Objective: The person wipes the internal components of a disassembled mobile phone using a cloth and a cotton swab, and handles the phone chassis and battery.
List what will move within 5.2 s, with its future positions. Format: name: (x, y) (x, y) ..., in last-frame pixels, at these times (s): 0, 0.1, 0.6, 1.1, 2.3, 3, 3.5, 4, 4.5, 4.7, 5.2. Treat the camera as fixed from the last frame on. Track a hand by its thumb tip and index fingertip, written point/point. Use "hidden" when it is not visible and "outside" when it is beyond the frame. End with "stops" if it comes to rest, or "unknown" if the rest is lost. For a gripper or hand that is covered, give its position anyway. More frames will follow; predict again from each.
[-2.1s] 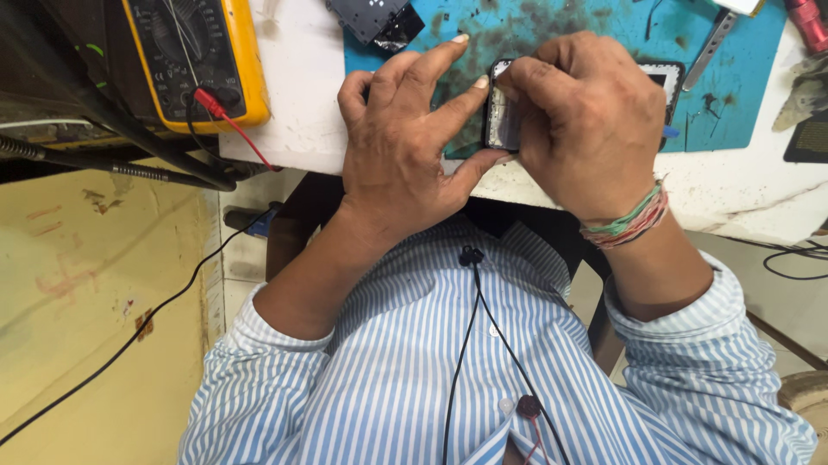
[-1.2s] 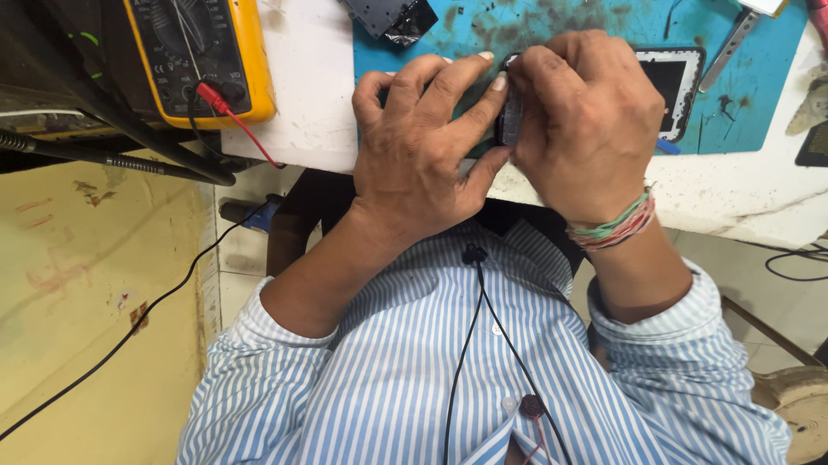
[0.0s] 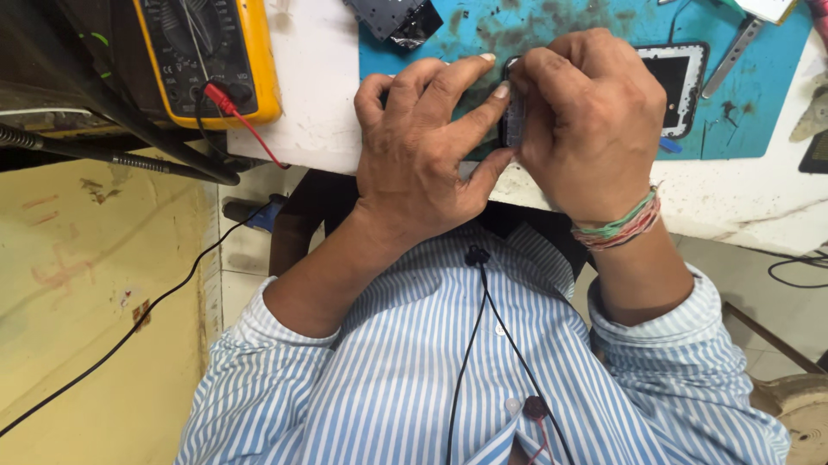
blue-handled scraping tool: (608, 119) (610, 119) (620, 107) (608, 119) (585, 174) (597, 142) (604, 120) (595, 132) (596, 130) (597, 137) (590, 141)
left hand: (512, 156)/(502, 94) (512, 154)/(502, 92) (513, 155)/(506, 95) (503, 151)/(503, 92) (506, 158)/(480, 165) (513, 154)/(499, 58) (518, 156)/(502, 56) (522, 144)/(503, 61) (516, 143)/(499, 61) (512, 138)/(495, 62) (515, 138)/(503, 62)
right hand: (537, 81)/(528, 67) (542, 79)/(533, 67) (540, 76)/(529, 65) (542, 78)/(530, 62) (542, 161)/(550, 146) (532, 90)/(520, 67) (548, 83)/(536, 69) (540, 79)/(536, 69) (549, 79)/(547, 73) (544, 83)/(540, 71) (552, 93)/(548, 81)

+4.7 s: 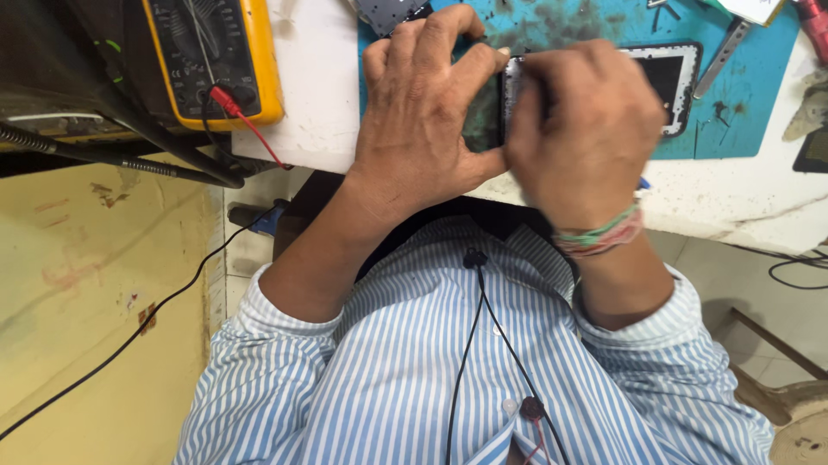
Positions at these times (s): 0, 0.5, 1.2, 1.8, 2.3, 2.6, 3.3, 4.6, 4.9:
phone chassis, silver with black patch: (600, 96) (604, 97) (602, 98) (605, 105) (615, 116) (608, 124) (580, 135) (585, 115) (582, 115)
blue-handled scraping tool: (593, 134) (586, 138) (699, 147) (632, 124) (634, 89) (751, 125) hidden (662, 127) (645, 137)
left hand: (510, 137)/(493, 62) (513, 136)/(500, 62) (523, 157)/(498, 62) (519, 156)/(507, 62) (526, 161)/(513, 57) (518, 162)/(514, 56) (544, 165)/(513, 97) (541, 230)/(525, 102) (539, 227)/(524, 109)
right hand: (540, 82)/(536, 71) (549, 92)/(544, 80) (677, 88)/(674, 72) (532, 132)/(522, 119) (554, 153)/(522, 143) (658, 100)/(654, 98) (642, 146)/(647, 139) (606, 100)/(597, 97) (582, 119)/(562, 114)

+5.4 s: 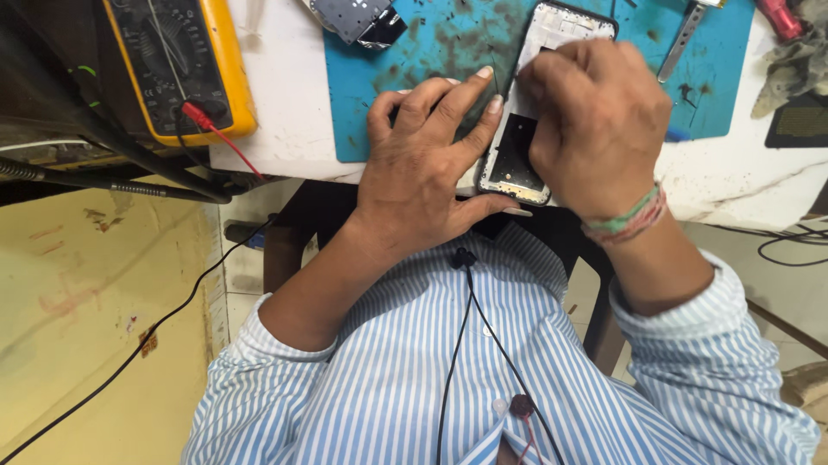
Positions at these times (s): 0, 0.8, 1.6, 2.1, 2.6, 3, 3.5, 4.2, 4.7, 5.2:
blue-handled scraping tool: (615, 112) (619, 95) (592, 179) (642, 66) (633, 62) (632, 62) (636, 64) (618, 92) (593, 189) (622, 169)
left hand: (517, 215)/(493, 110) (515, 212)/(491, 114) (511, 208)/(490, 115) (522, 211)/(496, 106) (518, 215)/(493, 104) (518, 213)/(494, 105) (522, 213)/(495, 105) (519, 212)/(494, 110) (503, 201)/(495, 109) (523, 221)/(494, 105)
right hand: (555, 99)/(535, 89) (559, 88)/(539, 75) (527, 169)/(505, 147) (598, 43)/(579, 30) (585, 21)/(565, 15) (565, 34)/(542, 21) (592, 19)/(583, 7) (541, 67)/(537, 63) (506, 185)/(500, 171) (545, 169)/(531, 159)

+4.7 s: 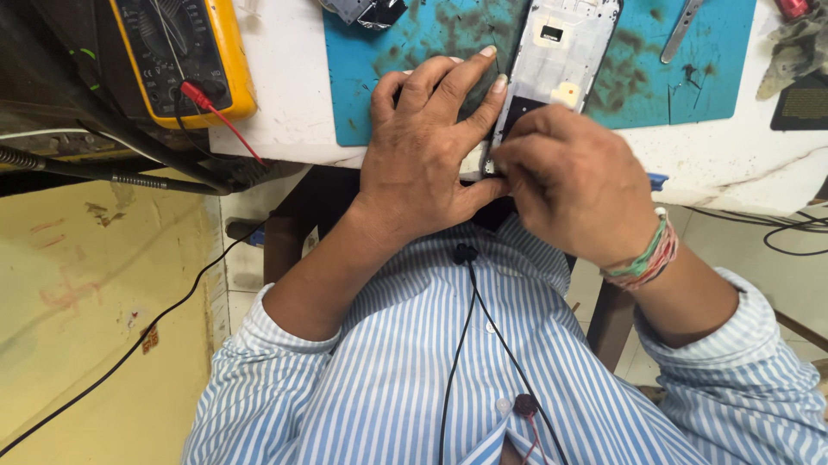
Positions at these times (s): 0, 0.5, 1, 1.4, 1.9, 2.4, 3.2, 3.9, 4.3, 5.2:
phone chassis, silver with black patch: (546, 85) (551, 96) (543, 89) (581, 97) (565, 82) (560, 83) (564, 78) (564, 81) (561, 84) (559, 86)
blue-handled scraping tool: (595, 171) (625, 148) (709, 158) (691, 169) (578, 82) (568, 79) (575, 85) (575, 99) (567, 111) (568, 122)
left hand: (504, 186)/(496, 92) (524, 206)/(495, 87) (529, 183)/(479, 65) (502, 163)/(557, 2) (497, 144)/(454, 58) (492, 146)/(456, 61) (495, 142)/(460, 65) (493, 142)/(460, 65) (484, 141)/(462, 58) (481, 141)/(464, 53)
right hand: (508, 168)/(501, 154) (547, 151)/(533, 139) (674, 129)/(695, 110) (647, 127)/(657, 110) (508, 52)/(503, 39) (500, 50)/(495, 37) (497, 62)/(491, 59) (492, 79)/(491, 71) (494, 88)/(492, 80) (488, 102)/(483, 92)

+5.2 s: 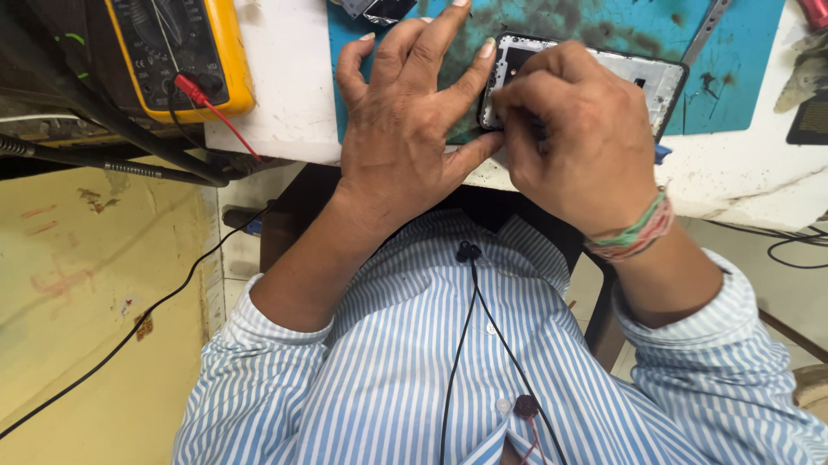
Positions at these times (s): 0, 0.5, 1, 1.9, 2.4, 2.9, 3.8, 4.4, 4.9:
phone chassis, silver with black patch: (582, 94) (581, 97) (582, 118) (592, 102) (590, 109) (610, 89) (560, 104) stops
blue-handled scraping tool: (593, 134) (585, 132) (596, 131) (644, 69) (757, 94) (789, 163) (674, 61) (661, 100) (655, 197)
left hand: (497, 147)/(485, 56) (499, 146)/(489, 61) (499, 154)/(492, 73) (507, 153)/(502, 74) (505, 151)/(502, 72) (502, 144)/(492, 90) (541, 221)/(531, 79) (539, 224)/(504, 57) (535, 206)/(521, 72)
right hand: (509, 109)/(505, 98) (512, 104)/(511, 94) (503, 128)/(498, 117) (539, 133)/(508, 128) (653, 160)/(606, 139) (574, 142)/(663, 85) (589, 22)/(577, 8) (564, 74)/(556, 65) (549, 185)/(540, 169)

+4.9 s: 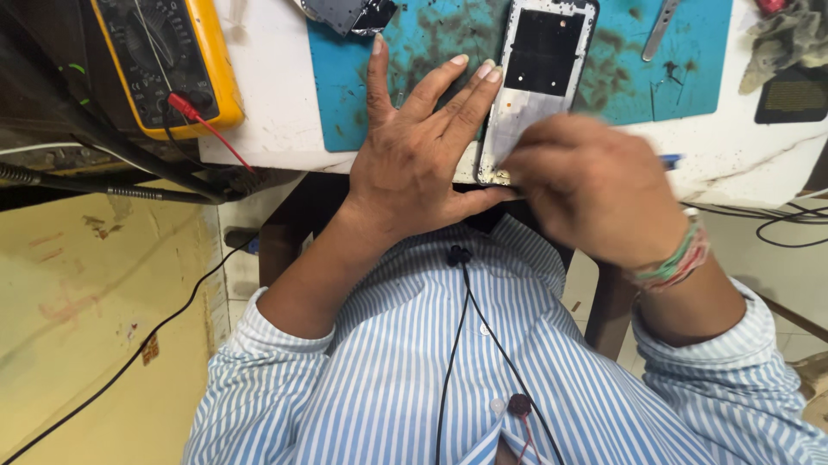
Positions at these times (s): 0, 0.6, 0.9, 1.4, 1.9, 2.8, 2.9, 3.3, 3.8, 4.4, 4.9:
phone chassis, silver with black patch: (534, 94) (540, 94) outside (647, 5) (472, 94) (486, 82) (490, 95) (480, 106) (441, 55) (446, 52) (432, 52)
blue-handled scraping tool: (605, 167) (731, 87) stops
dirty grey cloth: (784, 43) (784, 43) (784, 43) (784, 43) outside (492, 136) (479, 12) (457, 32) (470, 170) (520, 109) (505, 117)
left hand: (518, 198)/(491, 69) (510, 194)/(502, 100) (451, 155)/(422, 144) (420, 129)/(416, 57) (410, 56)/(529, 24) (406, 38)/(519, 13) (423, 42)/(511, 3) (427, 57)/(484, 12) (334, 20)/outside (344, 47)/(479, 2) (325, 43)/outside
right hand: (527, 175)/(517, 159) (570, 103)/(577, 81) (652, 56)/(649, 56) (640, 41)/(642, 41) (783, 50)/(823, 30) (491, 131)/(474, 107) (500, 81)/(490, 62) (498, 103)/(480, 75) (498, 144)/(497, 145) (495, 144)/(503, 151) (481, 137)/(493, 145)

